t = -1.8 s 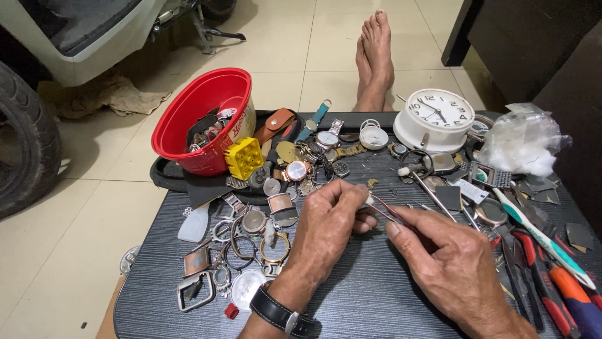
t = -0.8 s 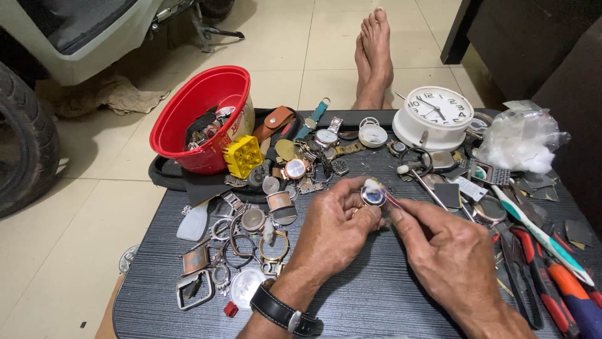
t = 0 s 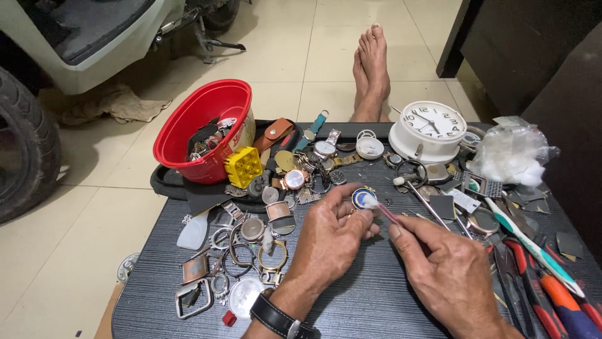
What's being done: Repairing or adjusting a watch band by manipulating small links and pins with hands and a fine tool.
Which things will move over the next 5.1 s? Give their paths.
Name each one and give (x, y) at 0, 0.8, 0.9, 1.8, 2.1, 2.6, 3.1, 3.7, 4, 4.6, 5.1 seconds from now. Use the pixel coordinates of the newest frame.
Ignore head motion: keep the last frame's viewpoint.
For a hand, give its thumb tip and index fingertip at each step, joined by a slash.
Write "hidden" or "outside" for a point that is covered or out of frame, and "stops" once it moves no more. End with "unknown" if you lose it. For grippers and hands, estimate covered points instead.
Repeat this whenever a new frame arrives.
left hand: (369, 216)/(362, 187) (369, 219)/(364, 188) (369, 218)/(364, 188) (372, 219)/(367, 186) (358, 205)/(371, 192) (362, 203)/(367, 192) (368, 219)/(364, 186) stops
right hand: (398, 235)/(398, 222) (394, 241)/(387, 226) (398, 237)/(396, 224) (403, 227)/(403, 216) (395, 235)/(389, 217) (393, 239)/(385, 220) (399, 234)/(397, 219) (405, 234)/(405, 221) (396, 237)/(393, 221) (393, 238)/(391, 220) (405, 229)/(403, 218)

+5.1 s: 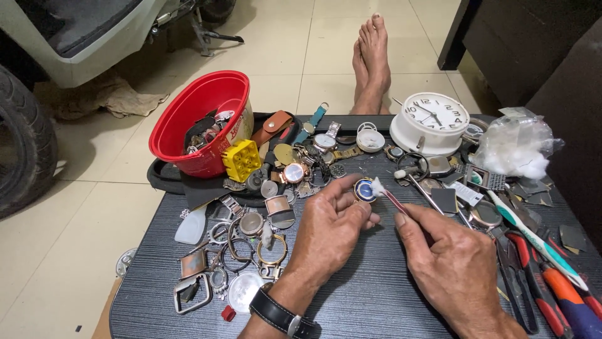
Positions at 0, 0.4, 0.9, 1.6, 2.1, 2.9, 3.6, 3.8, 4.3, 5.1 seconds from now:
red metal tweezers: (395, 202) (383, 211) (396, 202) (387, 209) (385, 209) (388, 211) (392, 213) (392, 213) (392, 213) (394, 200)
small white cotton wad: (377, 186) (363, 197) (377, 186) (368, 194) (370, 194) (366, 192) (366, 195) (367, 195) (368, 196) (371, 184)
left hand: (366, 209)/(362, 179) (364, 212)/(360, 175) (366, 217)/(366, 181) (364, 197)/(370, 187) (365, 196)/(371, 186) (360, 191)/(368, 187) (359, 191)/(371, 188) (361, 193)/(371, 189) (359, 191)/(372, 189) (374, 216)/(373, 185)
right hand: (404, 222)/(403, 211) (393, 231)/(389, 214) (404, 221)/(404, 208) (393, 231)/(392, 210) (393, 230)/(389, 211) (392, 235)/(394, 211) (390, 233)/(391, 210) (392, 232)/(389, 211) (393, 230)/(390, 211) (398, 218)/(396, 202)

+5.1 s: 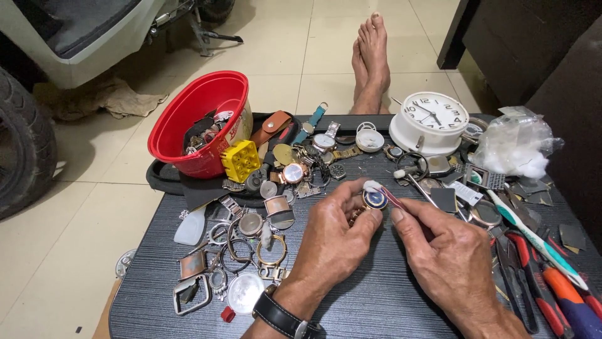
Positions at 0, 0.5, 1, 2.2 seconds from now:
blue-dial gold wristwatch: (374, 198) (361, 187) (376, 198) (366, 190)
left hand: (375, 217)/(373, 186) (368, 206)/(355, 176) (377, 216)/(372, 186) (372, 211)/(362, 176)
right hand: (399, 219)/(396, 203) (403, 226)/(404, 211) (398, 223)/(395, 205) (408, 223)/(408, 210)

